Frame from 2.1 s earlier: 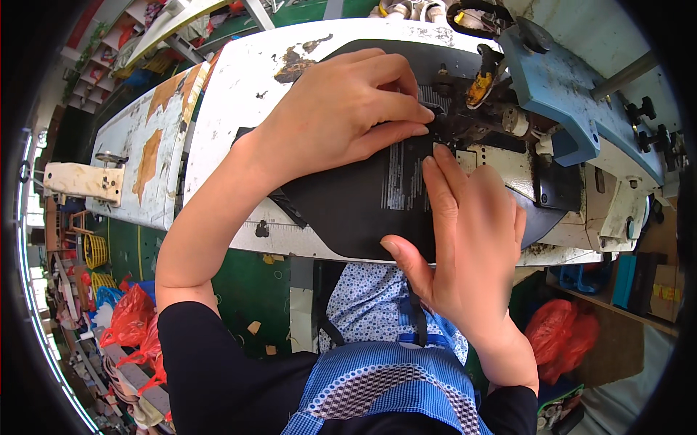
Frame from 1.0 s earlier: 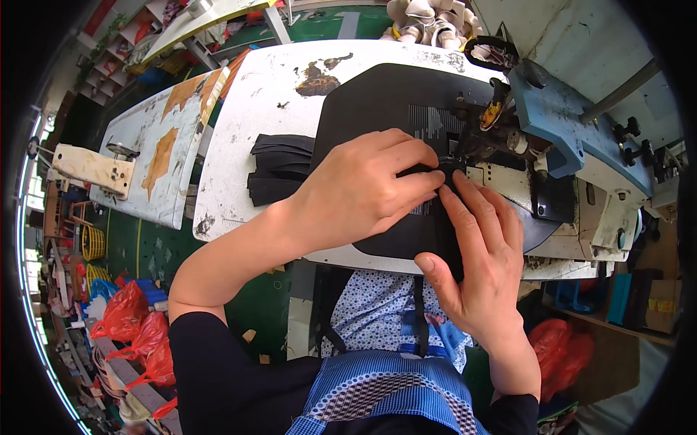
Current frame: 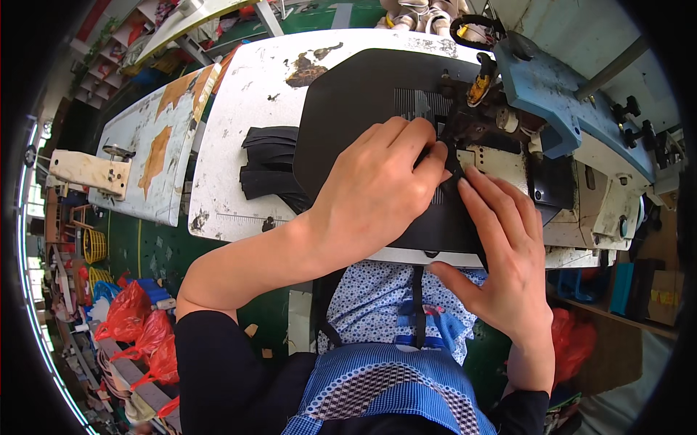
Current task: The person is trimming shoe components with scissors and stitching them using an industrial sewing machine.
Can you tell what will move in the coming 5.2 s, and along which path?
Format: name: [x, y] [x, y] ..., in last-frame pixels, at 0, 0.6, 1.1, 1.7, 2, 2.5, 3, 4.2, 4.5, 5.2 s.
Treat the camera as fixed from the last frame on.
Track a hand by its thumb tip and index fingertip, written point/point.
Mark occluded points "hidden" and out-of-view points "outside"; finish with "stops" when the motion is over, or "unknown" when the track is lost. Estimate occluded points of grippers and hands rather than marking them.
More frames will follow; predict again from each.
black folded fabric strip: [468, 201] [472, 185] [460, 203] [457, 204] [456, 200] [455, 196] [450, 180] [433, 102] [428, 77] [354, 21]
left hand: [428, 175]/[438, 151] [427, 154]/[426, 135] [433, 177]/[434, 158] [434, 181]/[438, 161] [431, 178]/[434, 159] [433, 182]/[430, 150] [432, 178]/[430, 141] [425, 133]/[425, 95] [418, 99]/[416, 64] [356, 43]/[364, 21]
right hand: [451, 258]/[467, 188] [496, 228]/[489, 196] [475, 262]/[461, 241] [460, 266]/[454, 252] [462, 264]/[455, 248] [460, 254]/[454, 233] [442, 250]/[454, 216] [423, 219]/[443, 170] [422, 219]/[445, 165] [464, 252]/[470, 196]

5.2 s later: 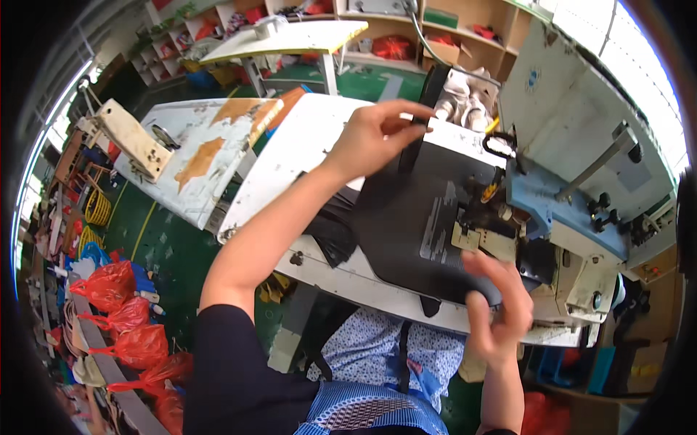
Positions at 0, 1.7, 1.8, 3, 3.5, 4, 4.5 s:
black folded fabric strip: [421, 117] [385, 332] [386, 333] [394, 339] [395, 333] [352, 322] [345, 324]
left hand: [419, 135]/[428, 119] [398, 342]/[407, 309] [398, 340]/[408, 310] [409, 344]/[409, 336] [407, 334]/[409, 328] [359, 285]/[359, 309] [354, 286]/[347, 306]
right hand: [464, 299]/[475, 258] [414, 337]/[417, 320] [419, 338]/[421, 321] [418, 339]/[416, 336] [412, 337]/[417, 331] [411, 325]/[404, 320] [394, 322]/[386, 320]

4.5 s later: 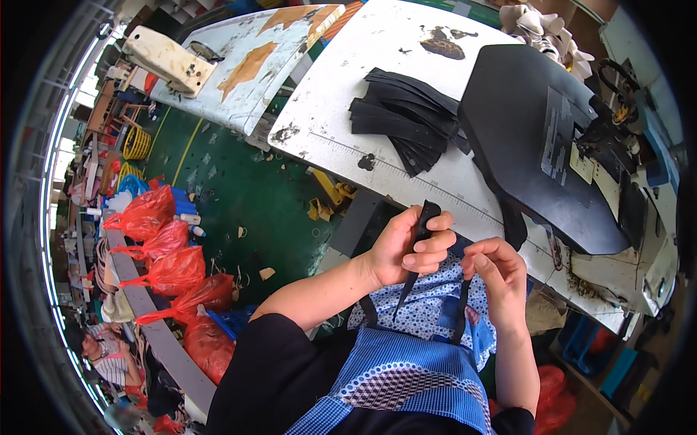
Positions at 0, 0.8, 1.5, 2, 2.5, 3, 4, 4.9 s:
black folded fabric strip: [417, 250] [515, 255] [506, 243] [457, 224] [488, 237] [487, 244] [450, 173] [504, 217]
blue-handled scissors: hidden hidden hidden [539, 246] [502, 285] [506, 291] [555, 257] [558, 261]
left hand: [433, 204]/[423, 227] [473, 266]/[467, 256] [472, 253]/[471, 250] [455, 242]/[456, 242] [470, 261]/[476, 260] [470, 264]/[479, 264] [478, 232]/[492, 224] [488, 257]/[501, 237]
right hand: [476, 255]/[466, 251] [491, 260]/[484, 258] [529, 205]/[533, 187] [544, 250]/[553, 230] [501, 305]/[523, 292] [508, 313]/[527, 298] [520, 219]/[528, 208] [520, 217]/[524, 208]

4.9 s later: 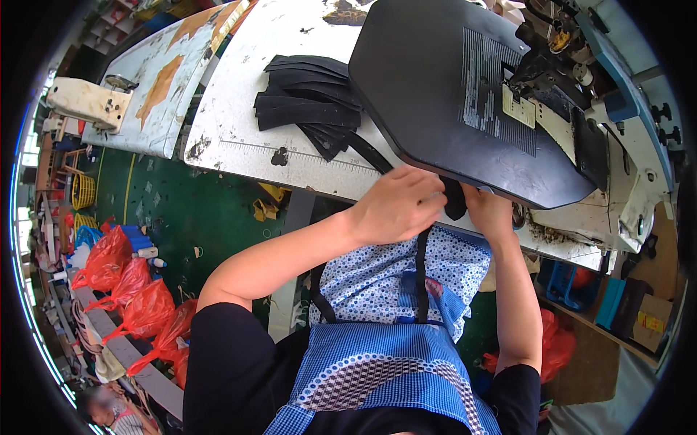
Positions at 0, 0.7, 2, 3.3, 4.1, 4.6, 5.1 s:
black fabric strip: hidden hidden [526, 168] [505, 148] [509, 114] [492, 114] [506, 112]
blue-handled scissors: [514, 213] [498, 217] stops
left hand: [434, 225]/[444, 202] [401, 156]/[412, 131] [507, 165]/[509, 105] [488, 154]/[497, 99] [486, 139]/[496, 89] [465, 139]/[482, 93] [481, 135]/[494, 92]
right hand: [463, 175]/[465, 165] [475, 256]/[473, 247] [514, 204]/[532, 173] [503, 216]/[508, 170] [478, 203]/[508, 158] unknown

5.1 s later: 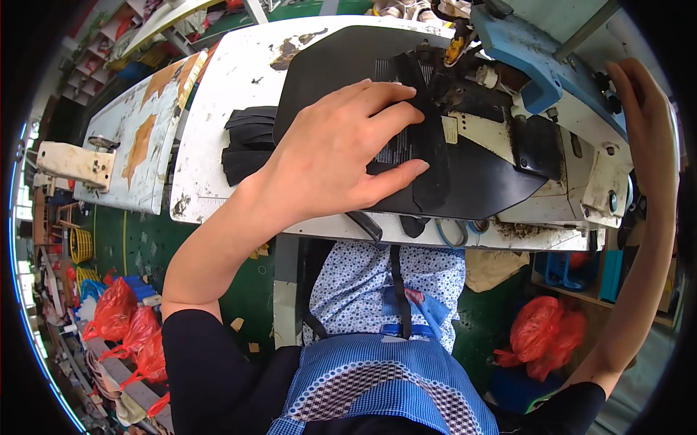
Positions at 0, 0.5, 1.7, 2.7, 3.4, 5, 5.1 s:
black fabric strip: [428, 133] [426, 133] [427, 123] [424, 105] [419, 84] [402, 56] [399, 57]
left hand: [408, 161]/[412, 117] [409, 162]/[413, 115] [408, 167]/[411, 137] [403, 151]/[411, 118] [400, 126]/[409, 101] [399, 108]/[413, 101] [399, 107]/[414, 100]
right hand: [612, 72]/[613, 66] [607, 72]/[608, 66] [405, 259]/[427, 193] [390, 252]/[426, 169] [375, 245]/[418, 154] [355, 229]/[414, 140] [355, 228]/[415, 140]

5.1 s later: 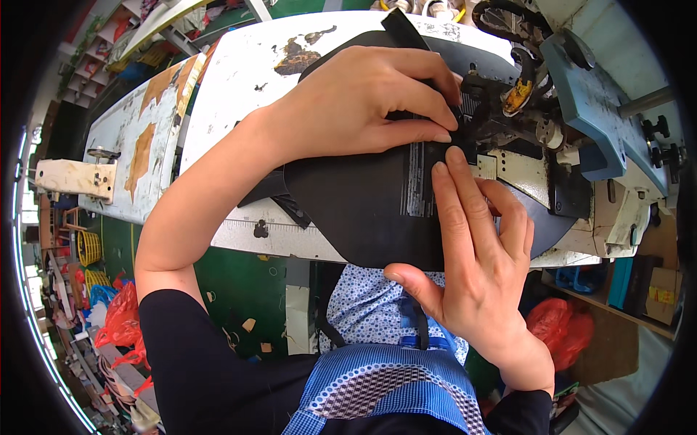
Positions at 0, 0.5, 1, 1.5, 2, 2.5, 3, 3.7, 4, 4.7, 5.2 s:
black fabric strip: [433, 74] [408, 77] [383, 106] [373, 111] [371, 174] [445, 212] [472, 218] [479, 197] [479, 219] [473, 227] [475, 228]
left hand: [430, 131]/[448, 125] [427, 134]/[446, 124] [428, 139]/[447, 128] [428, 134]/[444, 122] [403, 120]/[413, 110] [410, 188]/[434, 168] [437, 186]/[456, 158] [441, 181]/[450, 145] [448, 193]/[459, 159] [448, 198]/[459, 164] [451, 192]/[463, 160]
right hand: [384, 269]/[448, 172] [386, 264]/[451, 169] [389, 263]/[457, 167] [390, 260]/[457, 169] [395, 261]/[448, 169] [414, 280]/[452, 192] [432, 264]/[473, 175] [487, 268]/[484, 217] [496, 281]/[491, 260] [481, 294]/[476, 274] [490, 288]/[484, 271]

